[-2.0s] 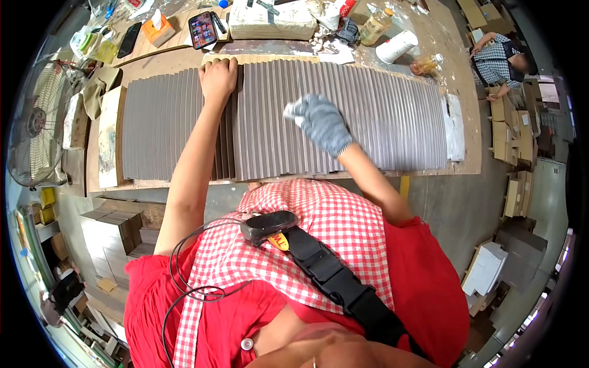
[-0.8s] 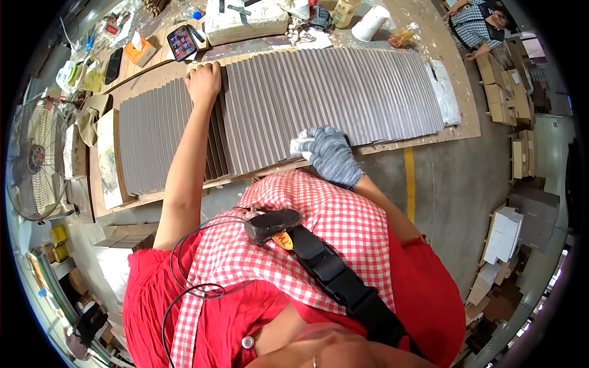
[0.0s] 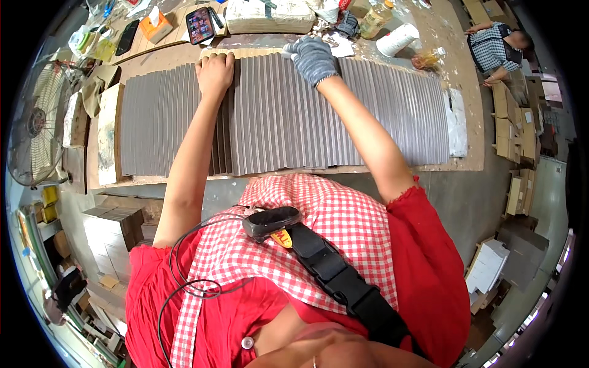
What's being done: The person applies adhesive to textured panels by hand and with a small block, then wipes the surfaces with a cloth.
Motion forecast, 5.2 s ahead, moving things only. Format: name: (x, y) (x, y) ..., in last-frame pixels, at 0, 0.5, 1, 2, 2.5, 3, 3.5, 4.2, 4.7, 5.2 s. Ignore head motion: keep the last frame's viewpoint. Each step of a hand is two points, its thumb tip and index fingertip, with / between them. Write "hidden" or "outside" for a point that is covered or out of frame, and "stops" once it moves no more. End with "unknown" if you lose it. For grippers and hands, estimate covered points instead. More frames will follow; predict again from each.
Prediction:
small gray block: (291, 52) (278, 78) (284, 113) (286, 126) (294, 160) (273, 149) (372, 66) (378, 128) (273, 54) (276, 53)
right hand: (286, 56)/(284, 53) (280, 80)/(277, 72) (290, 121)/(283, 113) (291, 138)/(288, 128) (301, 171)/(293, 160) (275, 157)/(269, 148) (370, 66)/(368, 61) (378, 132)/(373, 122) (275, 55)/(272, 51) (276, 55)/(273, 50)

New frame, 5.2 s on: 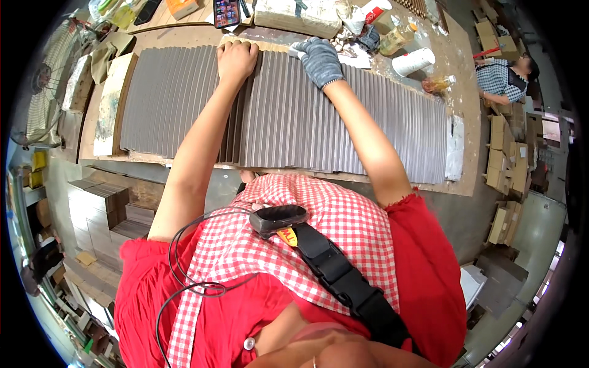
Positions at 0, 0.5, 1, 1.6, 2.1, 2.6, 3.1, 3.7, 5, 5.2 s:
small gray block: (297, 51) (297, 43) (295, 44) (293, 80) (293, 160) (304, 150) (315, 155) (340, 112) (316, 86) (316, 87)
left hand: (252, 47)/(245, 49) (252, 47)/(244, 51) (251, 47)/(243, 52) (251, 48)/(244, 51) (251, 47)/(244, 49) (260, 47)/(250, 48) (252, 46)/(245, 47) (261, 54)/(260, 48) (308, 96)/(306, 76) (307, 97)/(309, 75)
right hand: (298, 53)/(295, 48) (301, 47)/(296, 41) (289, 47)/(293, 42) (296, 92)/(291, 84) (300, 163)/(291, 154) (306, 161)/(300, 152) (313, 163)/(312, 150) (341, 119)/(339, 105) (415, 57)/(432, 56) (412, 58)/(425, 55)

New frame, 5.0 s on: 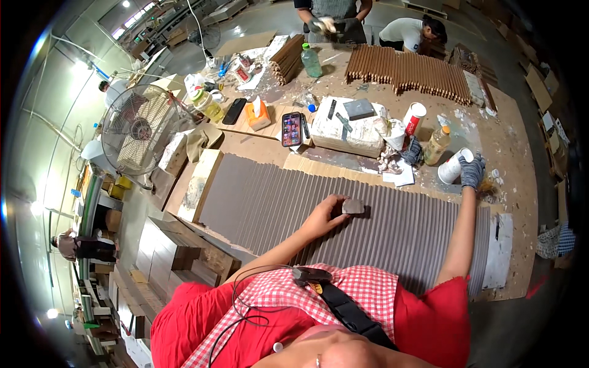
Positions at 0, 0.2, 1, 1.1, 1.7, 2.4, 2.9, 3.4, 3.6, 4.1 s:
small gray block: (352, 207) (352, 208) (357, 217) (356, 215) (356, 221) (356, 220) (357, 222) (358, 223) (361, 222) (362, 220)
white paper cup with Pepsi logo: (455, 167) (455, 168) (369, 199) stops
left hand: (345, 216)/(345, 198) (344, 216)/(346, 198) (350, 225)/(352, 207) (349, 225)/(349, 207) (348, 225)/(351, 210) (349, 232)/(348, 212) (349, 231)/(349, 212) (351, 232)/(351, 211) stops
right hand: (461, 157)/(478, 150) (459, 159)/(472, 151) (393, 202)/(392, 196) (389, 202)/(387, 195) (496, 221)/(501, 227) (498, 211)/(501, 211) (468, 173)/(470, 178) (453, 168)/(457, 171) (452, 176)/(456, 171) (465, 169)/(462, 171)

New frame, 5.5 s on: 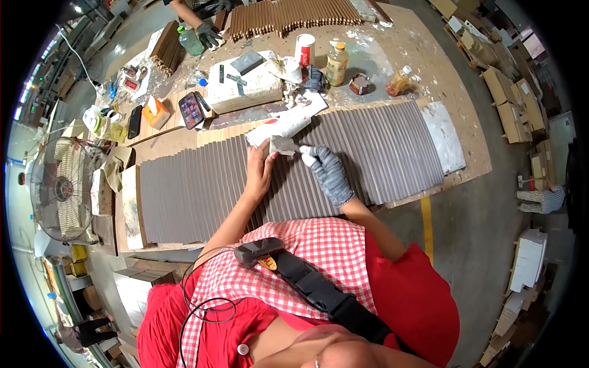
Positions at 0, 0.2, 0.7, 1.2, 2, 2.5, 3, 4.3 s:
thin metal scraper blade: (295, 150) (296, 144) (295, 146) (297, 143) (292, 143) (292, 150) (303, 139) (295, 145)
right hand: (305, 158)/(302, 151) (308, 156)/(304, 149) (306, 149)/(300, 145) (304, 146)/(299, 142) (305, 156)/(304, 151) (305, 151)/(302, 148) (310, 142)/(308, 140) (298, 157)/(298, 152)

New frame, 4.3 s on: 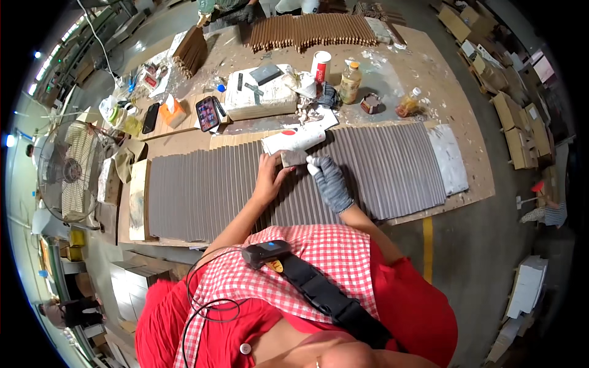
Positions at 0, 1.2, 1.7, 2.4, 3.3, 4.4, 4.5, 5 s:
small gray block: (293, 157) (283, 162) (289, 164) (285, 168) (292, 163) (287, 159) stops
thin metal scraper blade: (305, 158) (303, 160) hidden hidden hidden (324, 131) (312, 142) (297, 158)
right hand: (307, 171)/(307, 166) (320, 160)/(317, 157) (366, 105)/(362, 103) (368, 98)/(369, 101) (379, 100)/(381, 100) (343, 135)/(336, 133) (330, 144)/(322, 141) (313, 168)/(310, 162)

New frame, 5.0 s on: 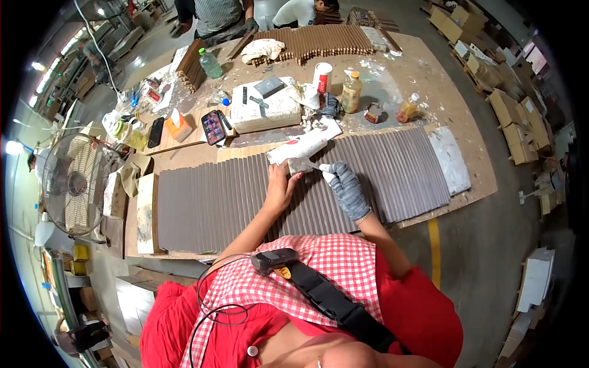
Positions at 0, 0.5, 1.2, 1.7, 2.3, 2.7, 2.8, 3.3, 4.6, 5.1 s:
thin metal scraper blade: (312, 165) (315, 162) (315, 160) (316, 166) (317, 162) (314, 161) (315, 162) (311, 168) (306, 166) (318, 146)
right hand: (327, 174)/(325, 169) (327, 173)/(326, 170) (327, 174)/(326, 170) (327, 178)/(325, 173) (327, 172)/(323, 169) (324, 173)/(322, 169) (322, 174)/(320, 169) (320, 179)/(320, 174) (324, 160)/(322, 159) (330, 155)/(328, 153)

